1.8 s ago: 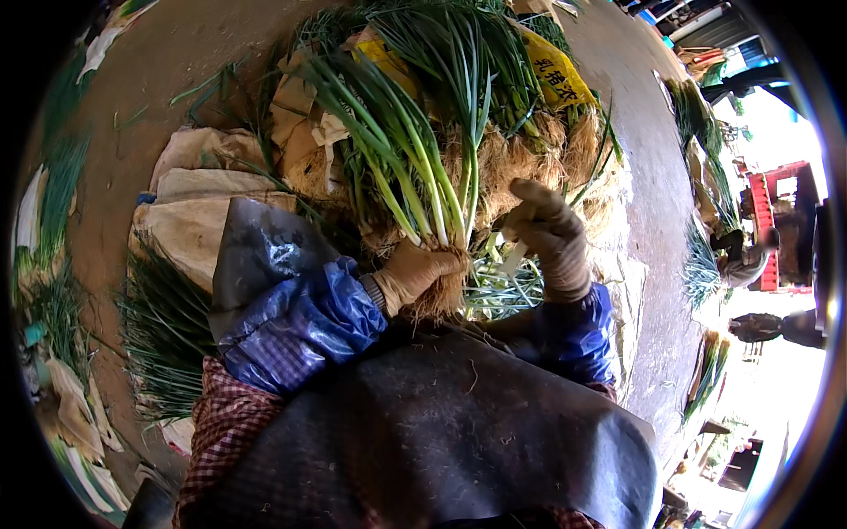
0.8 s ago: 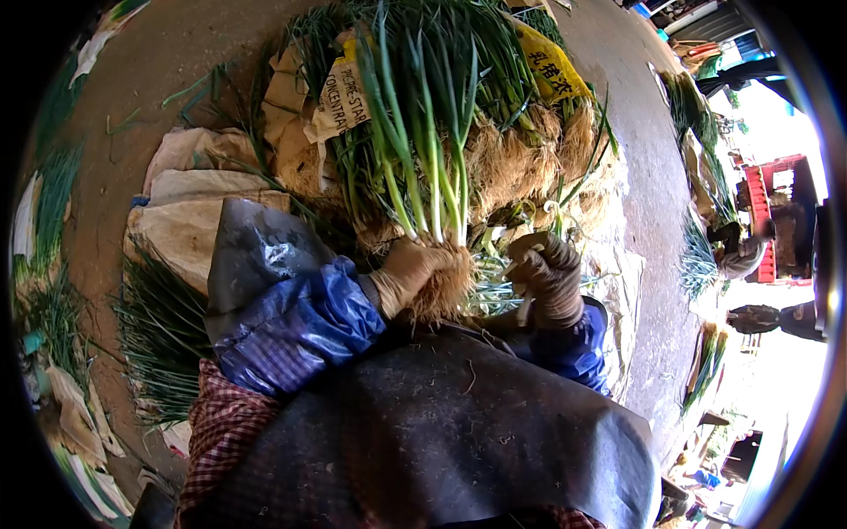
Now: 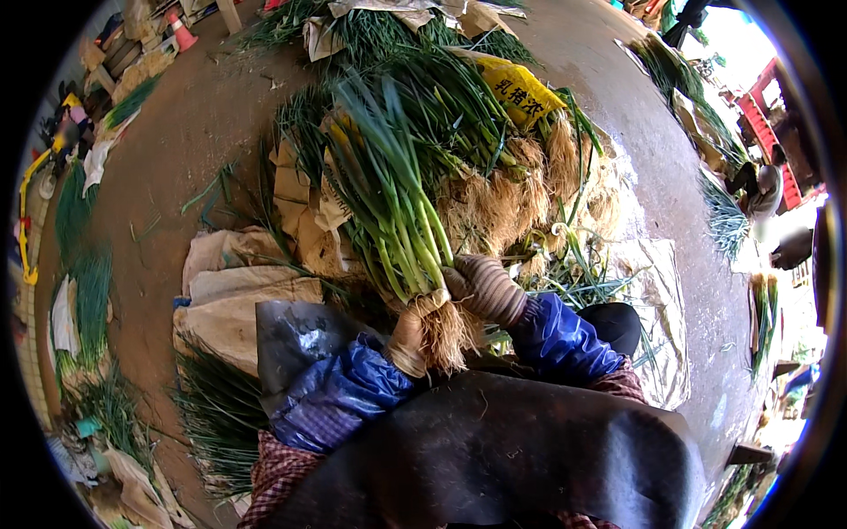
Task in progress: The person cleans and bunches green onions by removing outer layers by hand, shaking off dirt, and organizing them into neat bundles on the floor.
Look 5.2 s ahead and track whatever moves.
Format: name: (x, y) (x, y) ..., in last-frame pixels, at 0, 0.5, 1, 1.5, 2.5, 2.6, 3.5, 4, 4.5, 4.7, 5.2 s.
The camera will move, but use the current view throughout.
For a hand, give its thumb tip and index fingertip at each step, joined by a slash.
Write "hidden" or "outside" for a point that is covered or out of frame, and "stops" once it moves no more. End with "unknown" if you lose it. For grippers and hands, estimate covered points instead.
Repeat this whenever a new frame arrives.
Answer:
bunch of green onions: (404, 231) (386, 230) (377, 213) (396, 250) (413, 251) (410, 253) (415, 252) (417, 251) (424, 253) (417, 250) (421, 255)
left hand: (441, 294)/(448, 291) (436, 289)/(441, 288) (426, 287)/(439, 266) (430, 287)/(439, 287) (456, 304)/(461, 290) (457, 301)/(460, 292) (465, 304)/(472, 290) (466, 303)/(471, 293) (465, 295)/(476, 279) (457, 300)/(471, 280) (468, 314)/(482, 295)
right hand: (446, 272)/(446, 271) (434, 266)/(450, 270) (466, 182)/(474, 178) (455, 259)/(454, 263) (487, 267)/(488, 274) (487, 282)/(498, 284) (494, 231)/(488, 234) (502, 249)/(481, 242) (528, 274)/(518, 279) (604, 258)/(592, 250) (501, 233)/(493, 234)

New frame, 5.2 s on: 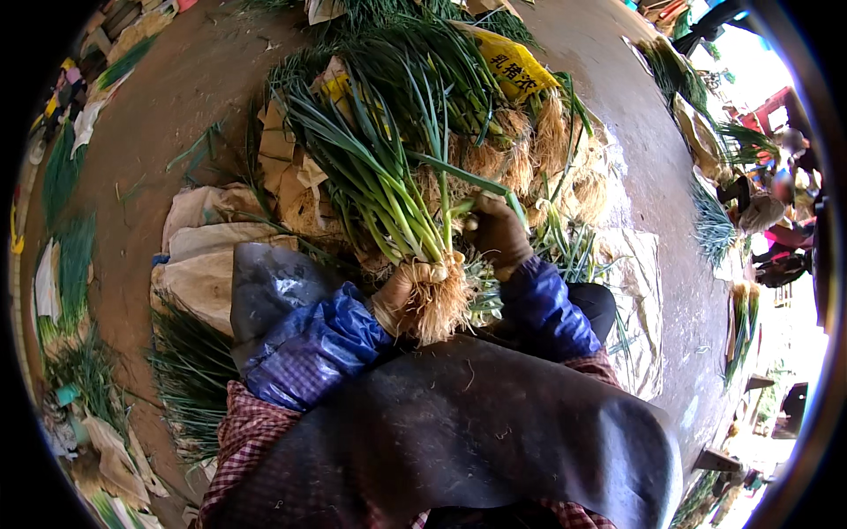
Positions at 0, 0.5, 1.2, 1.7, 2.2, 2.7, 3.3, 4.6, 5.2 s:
bunch of green onions: (400, 212) (388, 207) (395, 203) (361, 183) (366, 191) (384, 200) (395, 207) (379, 197) (395, 210)
left hand: (443, 274)/(458, 257) (439, 261)/(450, 244) (433, 268)/(445, 243) (391, 256)/(409, 214) (413, 255)/(433, 234) (435, 250)/(446, 234) (438, 267)/(448, 248) (417, 264)/(424, 253) (418, 262)/(436, 268)
right hand: (483, 198)/(474, 199) (598, 213)/(580, 202) (516, 254)/(523, 251) (457, 271)/(443, 257) (509, 150)/(519, 145) (451, 216)/(454, 227) (486, 190)/(484, 196) (441, 229)/(444, 225) (448, 273)/(440, 267)

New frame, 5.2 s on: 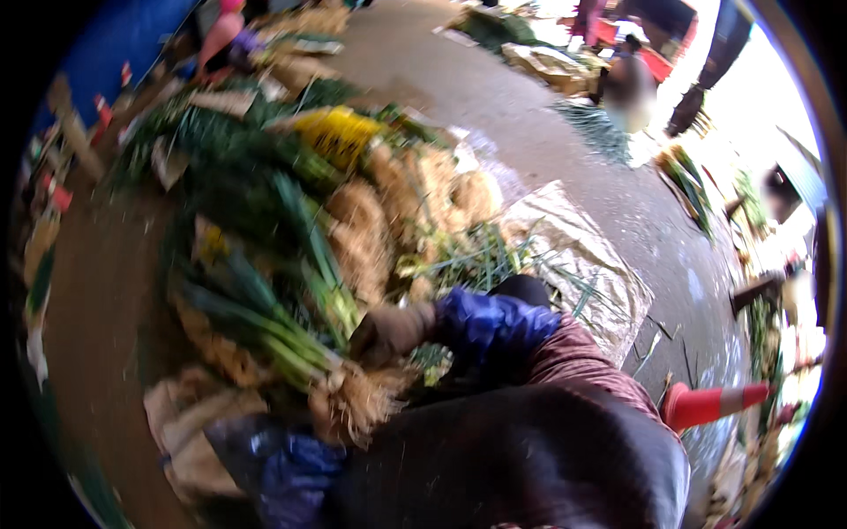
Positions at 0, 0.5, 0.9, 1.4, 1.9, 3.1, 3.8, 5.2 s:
bunch of green onions: (291, 346) (287, 346) (294, 346) (298, 346) (307, 346) (294, 344) (297, 340) (267, 341)
left hand: (333, 376)/(353, 370) (331, 375)/(334, 362) (350, 369)/(351, 353) (346, 372)/(351, 356) (340, 376)/(341, 359) (338, 376)/(359, 353) (357, 376)/(363, 354) (303, 375)/(323, 340)
right hand: (365, 368)/(358, 365) (332, 312)/(337, 318) (359, 287)/(346, 297) (375, 288)/(353, 293) (384, 361)/(392, 353) (428, 332)/(409, 306) (361, 325)/(356, 315) (338, 297)/(351, 300)

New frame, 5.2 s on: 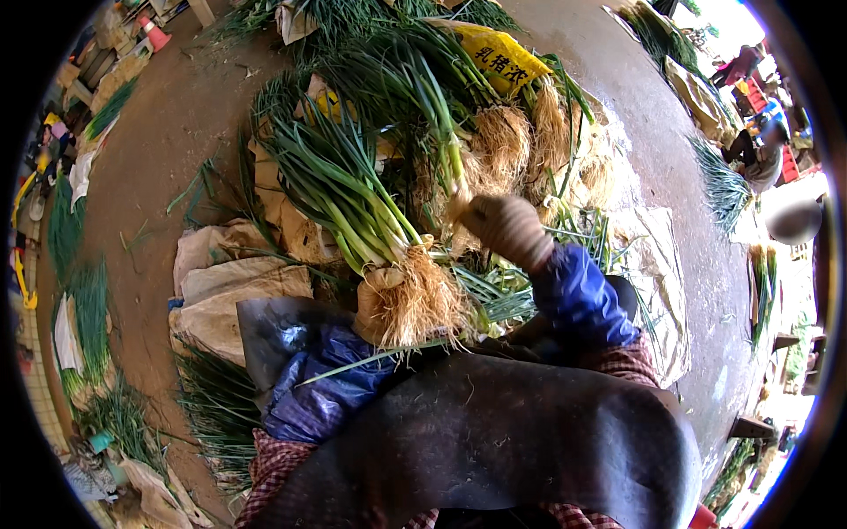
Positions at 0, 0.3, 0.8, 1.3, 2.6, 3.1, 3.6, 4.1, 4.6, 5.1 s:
bunch of green onions: (371, 222) (377, 221) (391, 231) (373, 227) (388, 229) (389, 229) (393, 233) (400, 230) (394, 231) (400, 237)
left hand: (396, 275)/(431, 247) (406, 275)/(442, 249) (434, 284)/(440, 270) (437, 282)/(461, 281) (397, 280)/(434, 272) (415, 294)/(455, 278) (425, 293)/(465, 276) (428, 292)/(465, 280) (429, 289)/(464, 274) (423, 293)/(460, 287)
right hand: (461, 210)/(469, 219) (448, 215)/(449, 229) (474, 171)/(474, 182) (484, 207)/(469, 212) (501, 332)/(490, 315) (450, 228)/(431, 236) (476, 210)/(464, 210) (514, 276)/(506, 262) (473, 257)/(484, 252) (482, 310)/(486, 296)

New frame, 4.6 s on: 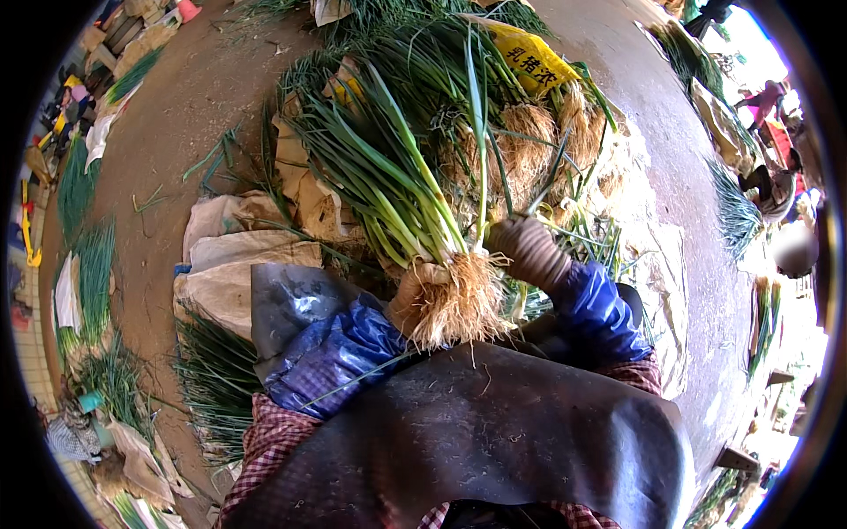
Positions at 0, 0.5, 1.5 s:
bunch of green onions: (413, 214) (418, 220) (382, 208)
left hand: (443, 274)/(477, 263) (436, 278)/(473, 275) (416, 272)/(450, 252)
right hand: (487, 249)/(498, 245) (492, 302)/(496, 289) (509, 181)/(503, 173)

